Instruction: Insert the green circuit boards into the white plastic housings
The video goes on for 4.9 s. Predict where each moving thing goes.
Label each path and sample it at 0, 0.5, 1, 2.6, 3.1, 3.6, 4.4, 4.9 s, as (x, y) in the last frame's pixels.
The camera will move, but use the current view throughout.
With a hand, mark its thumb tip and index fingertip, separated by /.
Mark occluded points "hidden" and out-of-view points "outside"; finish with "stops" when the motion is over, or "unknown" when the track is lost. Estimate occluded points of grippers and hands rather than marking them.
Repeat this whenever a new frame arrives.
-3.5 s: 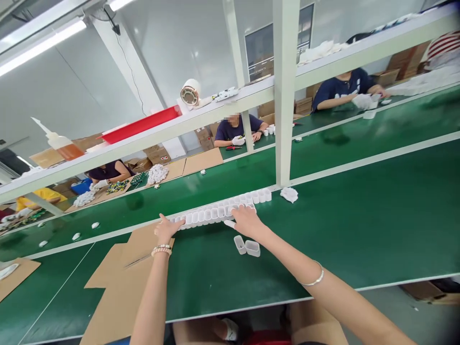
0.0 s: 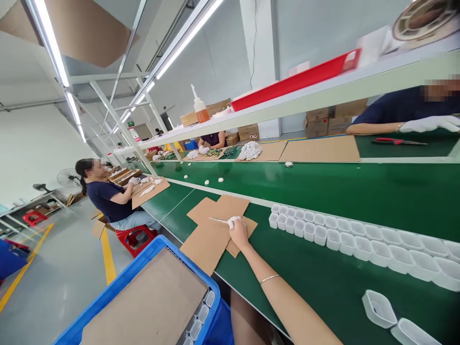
large cardboard sheet: hidden hidden (197, 236) (209, 226) stops
metal tweezers: (220, 220) (232, 209) (247, 202) (230, 225) stops
white plastic housing: (379, 309) (379, 309) (379, 309) (379, 309) (379, 309) (379, 309) (397, 295) (401, 297)
white plastic housing: (415, 335) (415, 335) (415, 335) (415, 335) (415, 335) (415, 335) (434, 318) (441, 325)
right hand: (228, 223)/(230, 221) (239, 213)/(239, 211) (247, 211)/(244, 210) outside/(399, 313) outside/(426, 322) outside/(419, 328) outside (311, 207)/(310, 200)

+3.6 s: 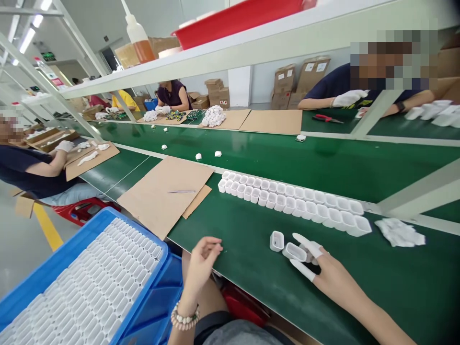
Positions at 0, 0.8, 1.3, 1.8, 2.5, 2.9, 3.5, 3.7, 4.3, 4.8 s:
white plastic housing: (277, 241) (289, 230) (289, 230) (295, 219) (307, 197) (334, 188) (327, 205) (332, 207) (347, 203) (375, 205)
white plastic housing: (295, 253) (302, 240) stops
green circuit board with white pad: (218, 153) (218, 153) (218, 153) (236, 156) (405, 142) hidden hidden hidden hidden hidden
left hand: (219, 244)/(220, 242) (294, 249)/(303, 232) (293, 250)/(308, 228) unknown
right hand: (299, 261)/(294, 246) (305, 253)/(319, 259) (250, 172)/(250, 166) (241, 159)/(243, 156) (329, 177)/(329, 153) (384, 214)/(416, 182) (398, 240)/(426, 217) (381, 237)/(399, 214) (381, 230)/(380, 211) (351, 226)/(355, 197)

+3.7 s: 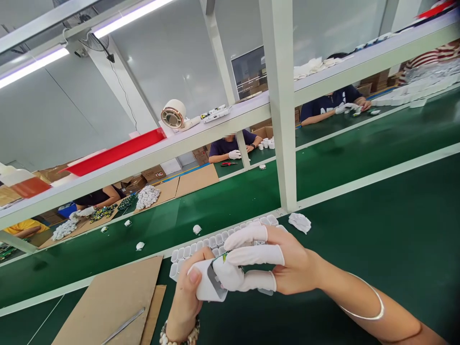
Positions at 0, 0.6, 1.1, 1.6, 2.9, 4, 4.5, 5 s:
white plastic housing: (208, 281) (209, 275) (215, 272) (210, 262) (216, 265) (261, 196) (271, 202) (271, 202)
white plastic housing: (266, 291) (266, 291) (266, 291) (266, 291) (266, 291) (266, 291) (271, 291) (246, 257)
green circuit board with white pad: (227, 272) (226, 266) (226, 265) (218, 256) (217, 262) (253, 198) hidden hidden
green circuit board with white pad: (197, 229) (197, 229) (197, 229) (197, 229) (197, 229) hidden hidden (257, 192)
left hand: (195, 268)/(210, 279) (201, 259)/(210, 279) (207, 251)/(222, 268) (200, 241)/(218, 258) (209, 237)/(220, 241) (274, 319)/(266, 272) (268, 307)/(269, 288) (251, 264)/(246, 259)
right hand: (242, 284)/(232, 266) (242, 276)/(231, 264) (238, 277)/(222, 256) (228, 268)/(213, 244) (220, 281)/(212, 266) (247, 201)/(247, 196) (260, 206)/(262, 202) (255, 196)/(256, 191)

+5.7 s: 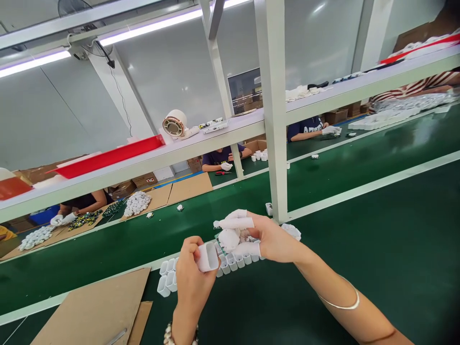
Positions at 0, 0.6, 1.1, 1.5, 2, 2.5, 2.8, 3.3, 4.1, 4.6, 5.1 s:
white plastic housing: (208, 257) (204, 269) (207, 267) (208, 266) (209, 263) (208, 243) (234, 208) (254, 209) hidden hidden hidden
white plastic housing: (164, 287) (164, 287) (164, 287) (164, 287) (164, 287) (164, 287) hidden hidden (160, 287) (154, 282) (190, 271)
green circuit board with white pad: (228, 240) (220, 264) (221, 263) (222, 262) (215, 261) (231, 217) (235, 207) hidden hidden hidden hidden
green circuit board with white pad: (216, 224) (216, 224) (216, 224) (216, 224) (216, 224) (216, 224) (216, 224) (230, 217) (246, 210) hidden (208, 262)
left hand: (212, 253)/(200, 256) (208, 255)/(205, 251) (207, 256)/(205, 250) (208, 256)/(207, 249) (210, 258)/(208, 251) (215, 248)/(200, 227) (195, 242)/(176, 221) (186, 245)/(165, 222) (161, 287)/(158, 281) (159, 278)/(152, 281) (196, 277)/(193, 257)
right hand: (234, 256)/(218, 228) (229, 273)/(218, 259) (231, 275)/(220, 264) (232, 272)/(219, 263) (222, 274)/(211, 250) (213, 246)/(209, 240) (232, 214)/(231, 207) (255, 212)/(257, 208) (250, 204)/(253, 202) (234, 199)/(234, 199) (217, 275)/(208, 248)

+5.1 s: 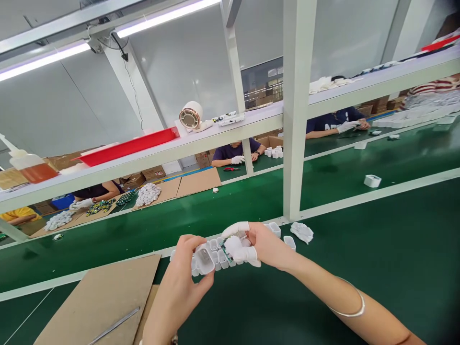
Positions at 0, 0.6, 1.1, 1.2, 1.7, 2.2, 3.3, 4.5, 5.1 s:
white plastic housing: (204, 259) (213, 256) (216, 268) (215, 269) (216, 261) (218, 257) (221, 249) (228, 252) (231, 251)
green circuit board with white pad: (234, 248) (238, 257) (244, 265) (243, 264) (240, 257) (239, 252) (236, 241) (233, 252) (243, 247)
left hand: (209, 265)/(207, 246) (214, 266)/(217, 236) (204, 253)/(217, 253) (205, 254)/(217, 253) (209, 251)/(219, 248) (213, 248)/(222, 245) (214, 241)/(218, 238) (213, 236)/(229, 243) (216, 236)/(229, 240)
right hand: (231, 265)/(221, 239) (243, 288)/(219, 245) (249, 291)/(230, 254) (249, 289)/(230, 255) (244, 277)/(228, 249) (240, 270)/(228, 241) (239, 268)/(228, 227) (239, 287)/(222, 247) (239, 266)/(230, 256)

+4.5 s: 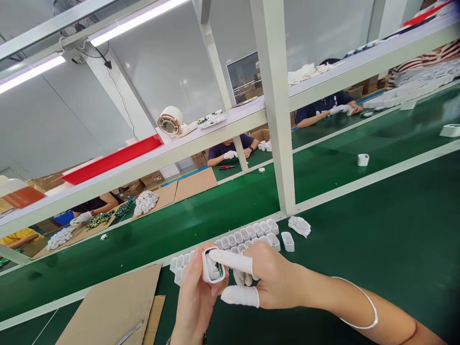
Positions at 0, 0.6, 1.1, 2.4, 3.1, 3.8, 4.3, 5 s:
white plastic housing: (213, 265) (216, 263) (222, 274) (226, 274) (225, 276) (224, 280) (227, 282) (223, 280)
green circuit board with white pad: (215, 267) (218, 263) (221, 269) (227, 276) (226, 276) (225, 277) (228, 282) (223, 280)
left hand: (200, 248)/(218, 252) (203, 247)/(220, 248) (202, 265)/(230, 258) (202, 254)/(236, 273) (201, 254)/(233, 268) (203, 249)/(232, 280) (207, 248)/(236, 280) (205, 248)/(233, 278)
right hand: (226, 303)/(209, 259) (226, 279)/(220, 266) (227, 298)/(210, 266) (226, 301)/(235, 291) (230, 306)/(238, 288) (230, 314)/(223, 277) (234, 338)/(225, 296) (232, 326)/(217, 280)

